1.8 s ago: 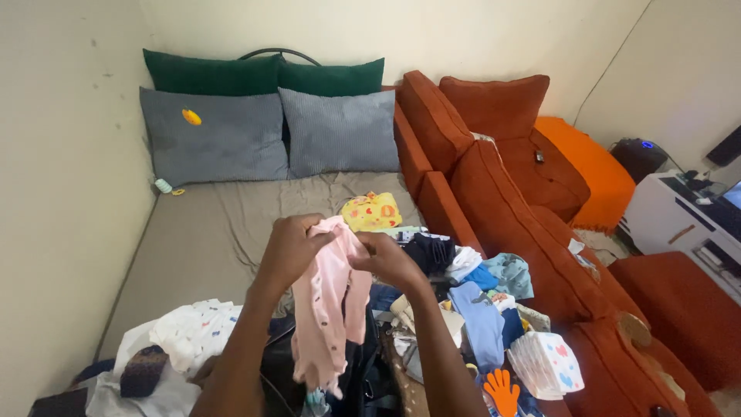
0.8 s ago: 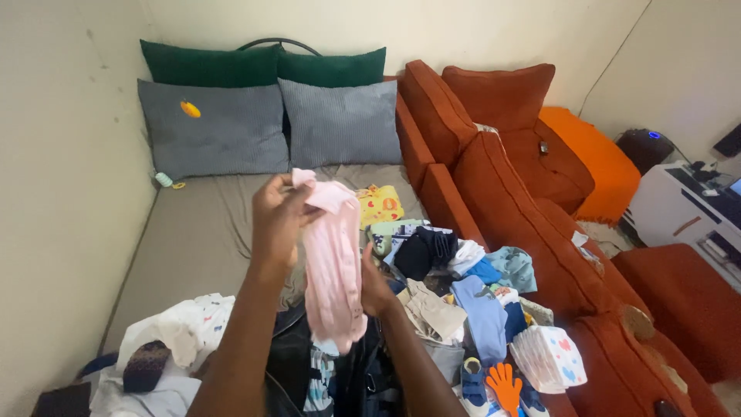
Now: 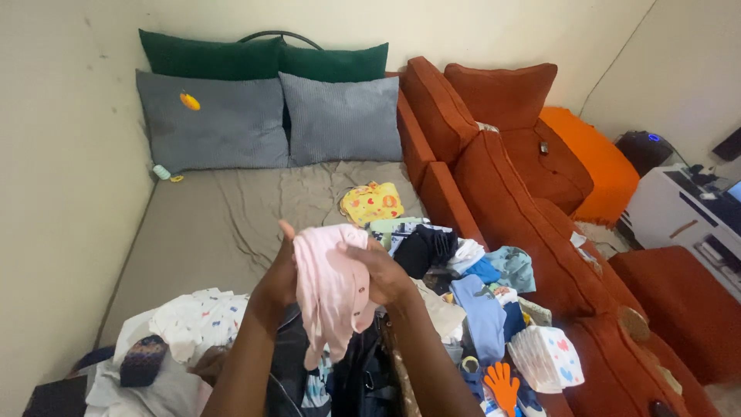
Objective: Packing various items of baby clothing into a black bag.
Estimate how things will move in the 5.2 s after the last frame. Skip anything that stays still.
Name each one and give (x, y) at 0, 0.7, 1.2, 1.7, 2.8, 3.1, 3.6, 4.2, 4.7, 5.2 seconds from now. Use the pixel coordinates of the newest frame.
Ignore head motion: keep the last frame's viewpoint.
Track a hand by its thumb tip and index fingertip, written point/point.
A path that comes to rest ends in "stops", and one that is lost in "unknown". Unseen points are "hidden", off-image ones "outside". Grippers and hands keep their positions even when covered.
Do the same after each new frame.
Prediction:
pink baby sleepsuit: (332, 287) (320, 307) (320, 355) (321, 369) (345, 362) stops
white baby bodysuit: (177, 332) (177, 332) (177, 332) (177, 332) (177, 332) (177, 332) (171, 317) (237, 296) (294, 283) (335, 281)
black bag: (338, 373) (338, 373) (338, 373) (320, 300) (329, 312) (325, 323) (335, 362) stops
left hand: (281, 225)/(350, 236) (311, 285)/(316, 279) (314, 330)/(326, 327) (316, 345)/(321, 339) (325, 318)/(324, 303) (232, 317)/(223, 302) (196, 318)/(174, 322) (199, 285)/(219, 272) (284, 279)/(297, 267) (324, 265)/(320, 260)
right hand: (343, 248)/(327, 241) (357, 267)/(349, 261) (348, 329)/(350, 327) (369, 334)/(371, 321) (388, 319)/(389, 304) (370, 313)/(378, 300) (284, 332)/(282, 323) (258, 299)/(263, 275) (310, 275)/(309, 263) (339, 259)/(339, 250)

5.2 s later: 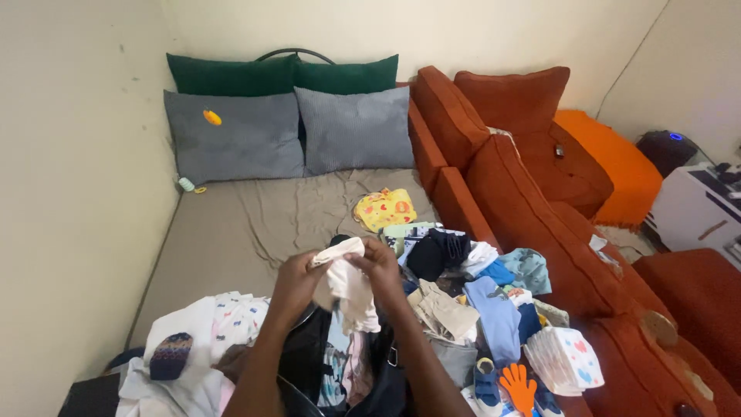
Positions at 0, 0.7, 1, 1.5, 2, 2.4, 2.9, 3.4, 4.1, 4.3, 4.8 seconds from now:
white baby bodysuit: (346, 281) (323, 261) (310, 272) (342, 273) (351, 279) (367, 277) (361, 305) (357, 314) (347, 338) (337, 330) (342, 324)
black bag: (342, 365) (342, 365) (342, 365) (342, 365) (342, 365) (342, 365) (342, 365) (342, 365) (347, 340) (336, 343) (343, 340)
left hand: (332, 262)/(329, 258) (323, 206)/(323, 209) (314, 214)/(315, 212) (332, 258)/(332, 235) (325, 260)/(350, 247) (353, 282)/(363, 279) (356, 309)/(361, 296) (351, 301)/(352, 294) (323, 305)/(321, 297) (317, 313)/(319, 293) (315, 304)/(324, 279)
right hand: (347, 256)/(347, 247) (334, 303)/(329, 295) (335, 313)/(328, 295) (344, 249)/(341, 241) (362, 235)/(360, 233) (366, 235)/(368, 229) (370, 261)/(367, 249) (353, 309)/(348, 295) (349, 319)/(342, 319) (342, 309)/(332, 313) (348, 306)/(346, 315)

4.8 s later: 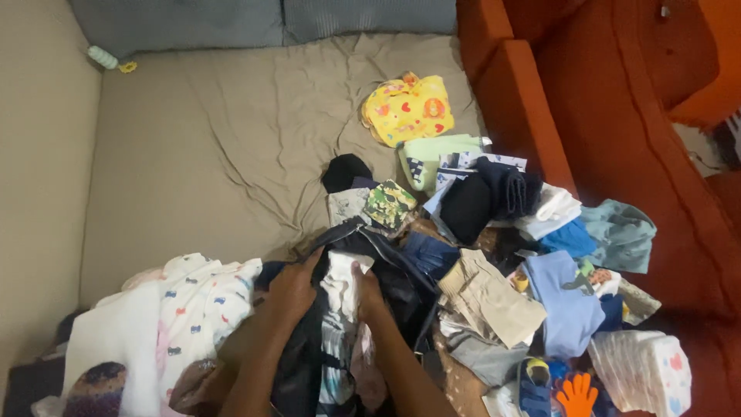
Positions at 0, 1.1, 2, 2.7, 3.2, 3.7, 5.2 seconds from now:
patterned knit baby hat: (95, 392) (95, 392) (123, 387) (289, 365) (362, 327) hidden hidden
black bag: (347, 324) (356, 327) (360, 376) (360, 376) (360, 376) (362, 332) outside
left hand: (306, 284)/(318, 246) (303, 313)/(299, 278) outside outside/(260, 382) (366, 374)/(349, 344) outside outside
right hand: (354, 264)/(350, 272) (342, 300)/(349, 285) outside outside/(294, 372) (377, 329)/(371, 320) (361, 339)/(358, 314) outside

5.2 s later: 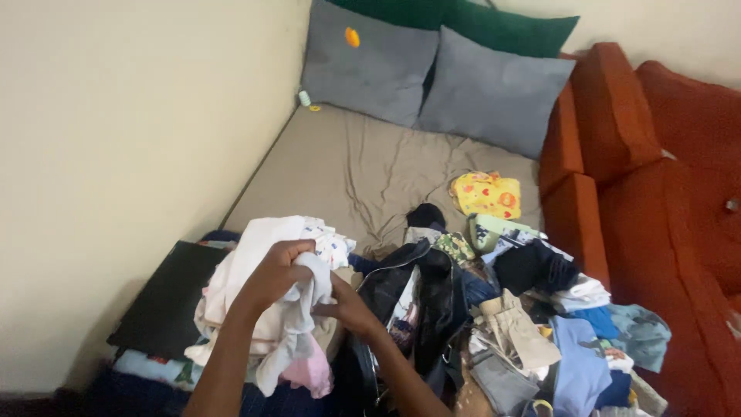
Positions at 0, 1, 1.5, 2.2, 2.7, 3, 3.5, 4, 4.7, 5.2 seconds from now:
light grey baby pants: (296, 315) (410, 294) (424, 282) (433, 271) (436, 265) (441, 288) (448, 308) (419, 322) (395, 323) (395, 312)
left hand: (306, 277)/(306, 271) (379, 253)/(390, 229) (388, 252)/(393, 230) (447, 206)/(443, 221) (436, 266)/(421, 201) (411, 301)/(425, 283) (428, 317)/(448, 291) (414, 287)/(425, 281) (391, 340)/(390, 331) (387, 315)/(367, 297)
right hand: (311, 313)/(307, 276) (432, 269)/(424, 244) (475, 266)/(474, 253) (448, 224)/(454, 202) (466, 231)/(470, 203) (496, 209)/(505, 182) (468, 249)/(465, 241) (475, 318)/(425, 301) (401, 316)/(397, 309) (397, 302)/(395, 298)

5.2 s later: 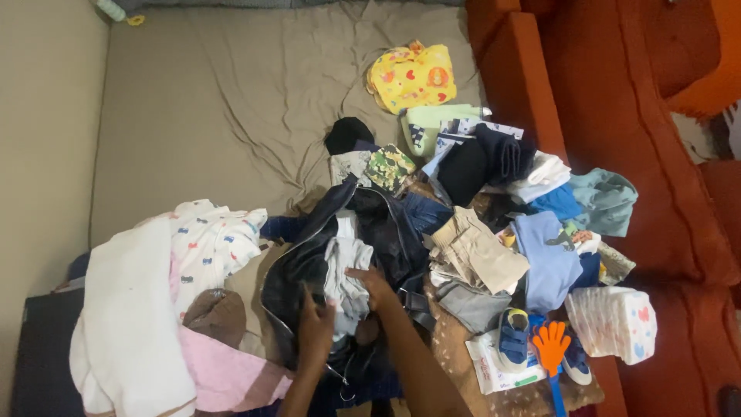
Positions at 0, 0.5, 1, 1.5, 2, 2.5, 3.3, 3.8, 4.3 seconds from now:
light grey baby pants: (348, 284) (350, 274) (354, 262) (355, 318) stops
white cloth with tan trim: (133, 319) (133, 319) (133, 319) (131, 346) (144, 318) (293, 301) (415, 278) (395, 290) (364, 353)
black bag: (344, 281) (344, 281) (361, 285) (365, 332) stops
left hand: (338, 299)/(307, 280) (326, 326)/(317, 282) (304, 318)/(303, 290) (173, 328)/(108, 325) outside/(54, 389) outside/(185, 371) outside/(455, 364) (366, 398)/(381, 360) (173, 375)/(201, 363)
right hand: (347, 270)/(345, 261) (319, 286)/(328, 256) (325, 291)/(336, 264) (239, 341)/(234, 329) (180, 365)/(176, 342) (300, 372)/(302, 321) (441, 404)/(434, 342) (494, 360)/(462, 307) (627, 358)/(510, 321)

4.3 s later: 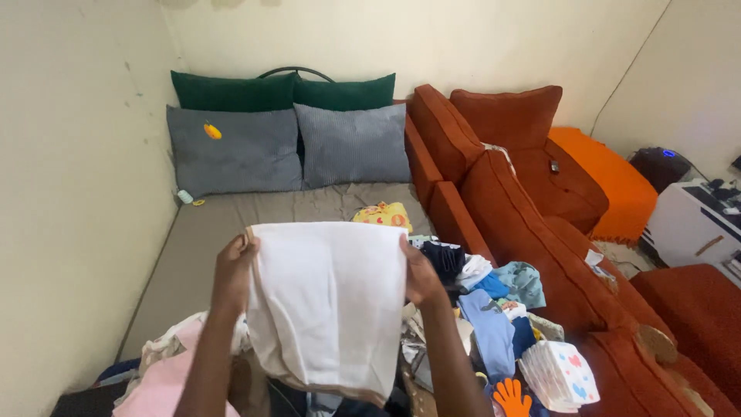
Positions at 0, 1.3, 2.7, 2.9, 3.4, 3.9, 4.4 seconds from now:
white cloth with tan trim: (329, 307) (354, 309) (345, 302) (347, 300) (366, 268) (327, 290) (316, 324)
left hand: (257, 241)/(262, 248) (337, 300)/(343, 289) (342, 304)/(327, 262) (341, 306)/(330, 263) (326, 297)/(347, 279) (314, 294)/(318, 286) (304, 319)/(304, 309)
right hand: (404, 236)/(374, 241) (382, 265)/(372, 251) (370, 298)/(366, 280) (372, 292)/(369, 275) (378, 279)/(388, 265) (366, 307)/(363, 284) (351, 309)/(354, 305)

